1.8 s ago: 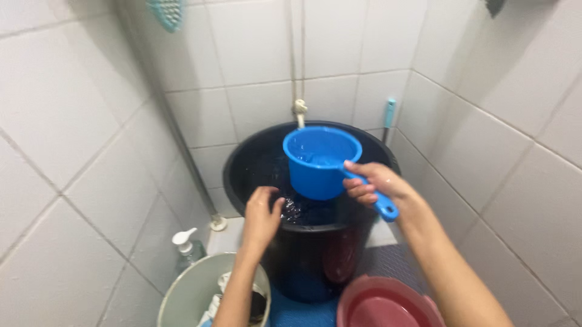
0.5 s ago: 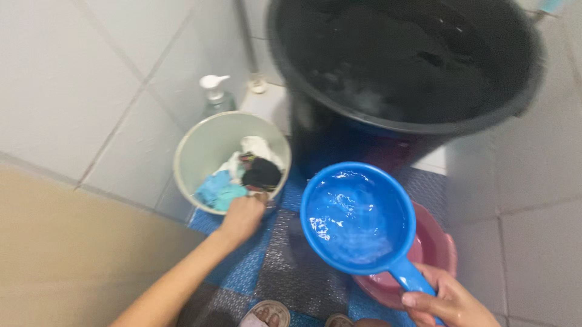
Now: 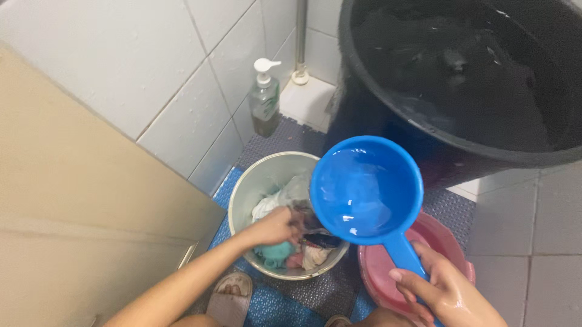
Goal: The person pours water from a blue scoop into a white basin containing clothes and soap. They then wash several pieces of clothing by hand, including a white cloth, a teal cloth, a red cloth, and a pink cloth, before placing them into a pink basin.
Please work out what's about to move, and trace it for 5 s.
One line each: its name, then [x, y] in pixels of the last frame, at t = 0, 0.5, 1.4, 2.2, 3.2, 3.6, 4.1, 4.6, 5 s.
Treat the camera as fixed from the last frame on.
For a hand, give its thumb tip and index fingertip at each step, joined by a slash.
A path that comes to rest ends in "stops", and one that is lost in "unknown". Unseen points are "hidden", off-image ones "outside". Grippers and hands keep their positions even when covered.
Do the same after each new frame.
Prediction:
blue plastic scoop: [366, 191] [351, 188] [358, 162] [509, 11] [471, 1] outside [308, 150] [318, 156] [307, 155]
white round basin: [289, 215] [310, 191] stops
left hand: [300, 234]/[307, 233] [289, 232]/[293, 224] [309, 224]/[312, 196] [329, 199]/[337, 165] [378, 153]/[370, 145] [322, 172]/[315, 170] [278, 211]/[274, 205] [288, 211]/[291, 200] [315, 190]/[314, 179]
right hand: [394, 277]/[394, 264] [371, 273]/[378, 254] [347, 232]/[351, 220] [547, 53]/[563, 53] [523, 13]/[517, 40] [469, 13]/[470, 53] [338, 161]/[352, 179] [340, 191]/[352, 189] [355, 199]/[355, 194]

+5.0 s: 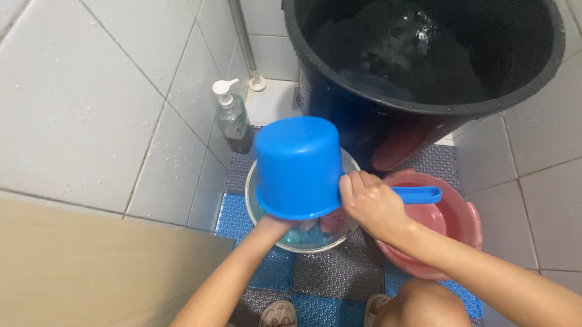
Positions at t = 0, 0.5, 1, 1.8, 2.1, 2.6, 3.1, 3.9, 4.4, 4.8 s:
blue plastic scoop: [298, 169] outside [389, 26] outside [253, 76] [238, 129] [247, 121] [251, 105] [243, 90] [193, 38]
left hand: [313, 195]/[308, 185] [401, 48]/[395, 43] [401, 42]/[391, 24] outside [211, 85]/[210, 71] [206, 150]/[195, 126] [215, 145]/[200, 112] [223, 135]/[203, 103] [211, 130]/[192, 100] [174, 99]/[139, 78]
right hand: [356, 196]/[355, 192] [492, 14]/outside [408, 43]/[420, 58] outside [285, 130]/[298, 142] [262, 153]/[259, 158] [271, 148]/[268, 145] [276, 132]/[272, 125] [269, 121]/[265, 116] [252, 112]/[249, 90]

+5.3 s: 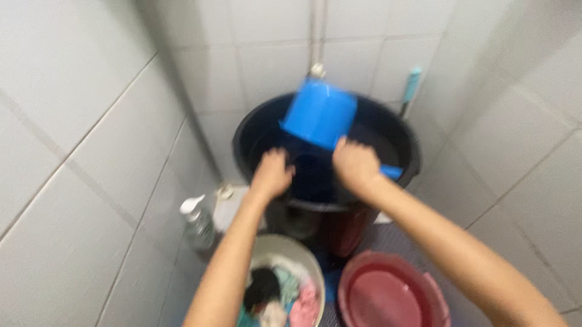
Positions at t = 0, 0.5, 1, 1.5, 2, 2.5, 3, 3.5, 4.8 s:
blue plastic scoop: [320, 114] [312, 157] [324, 142] [275, 280] [289, 291] [281, 287] [249, 297] [350, 115] [307, 155]
left hand: [292, 168]/[285, 153] [295, 167]/[292, 155] [269, 178]/[266, 172] [226, 321]/[229, 322] outside outside/[250, 320] [256, 308]/[258, 297] [300, 183]/[298, 170] [235, 165]/[231, 161]
right hand: [345, 155]/[347, 145] [316, 167]/[318, 171] [368, 153]/[365, 166] [335, 308]/[338, 313] outside outside/[310, 321] outside/[294, 322] [362, 156]/[367, 160] [378, 156]/[384, 174]

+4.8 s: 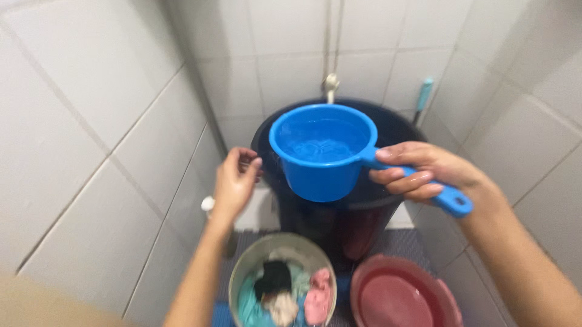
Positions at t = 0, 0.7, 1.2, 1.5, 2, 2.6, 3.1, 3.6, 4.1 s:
blue plastic scoop: [323, 150] [303, 268] [300, 271] [295, 261] [272, 218] [347, 174] stops
pink cloth: [317, 297] [317, 297] [317, 297] [317, 297] [317, 297] [317, 297] [309, 320] [298, 305] [266, 294]
left hand: [259, 159]/[255, 156] [256, 300]/[256, 303] [265, 313]/[258, 298] [270, 316]/[257, 296] [270, 304]/[256, 285] [329, 288]/[327, 263] outside/[297, 309] [285, 301]/[291, 289] [260, 291]/[261, 279]
right hand: [387, 149]/[392, 165] [336, 298]/[347, 304] [318, 316]/[330, 311] [324, 323]/[322, 289] [297, 291]/[309, 279] [334, 220]/[334, 207] [317, 317]/[315, 311] [317, 297]/[311, 289] [292, 255]/[300, 266]

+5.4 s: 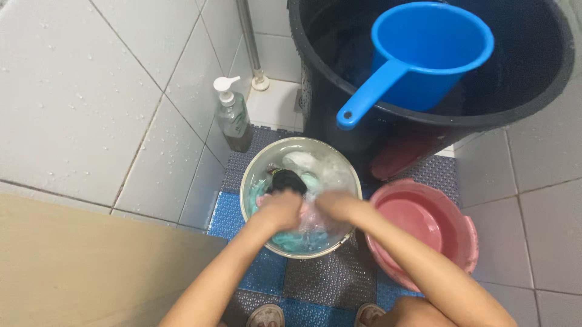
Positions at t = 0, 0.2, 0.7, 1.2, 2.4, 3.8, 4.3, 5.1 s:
white cloth garment: [303, 162] [297, 164] [295, 162] [303, 160] [302, 162] [361, 54] [343, 105] [302, 185]
left hand: [291, 215]/[293, 207] [295, 190]/[304, 177] [269, 173]/[258, 158] [279, 143]/[268, 129] [299, 151]/[292, 160] [159, 65]/[148, 19] [224, 78]/outside [291, 205]/[289, 187]
right hand: [334, 222]/[333, 216] [322, 174]/[322, 167] [312, 165]/[303, 154] [362, 137]/[363, 137] [314, 181]/[323, 167] outside outside [313, 213]/[314, 213]

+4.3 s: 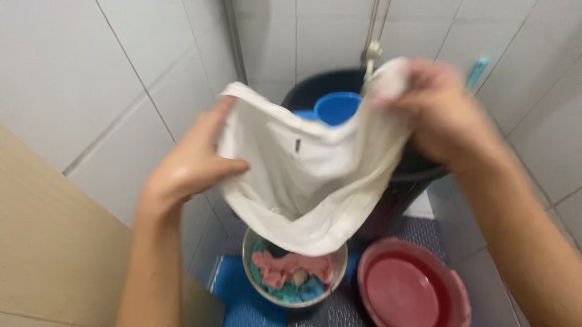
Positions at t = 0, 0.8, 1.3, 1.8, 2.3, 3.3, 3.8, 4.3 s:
white cloth garment: [307, 177] [303, 250] [294, 207] [286, 140] [288, 225] [292, 189] [294, 101] [288, 232]
left hand: [242, 167]/[224, 98] [294, 268]/[291, 252] [284, 166]/[288, 156] [298, 79]/[231, 26] [283, 240]/[287, 227] [230, 197]/[232, 196] [211, 128]/[216, 106] [283, 255]/[276, 230]
right hand: [387, 99]/[381, 86] [315, 277]/[317, 278] [285, 179]/[283, 161] [297, 3]/[296, 11] [299, 229]/[296, 218] [336, 175]/[327, 176] [376, 74]/[355, 71] [307, 255]/[301, 224]

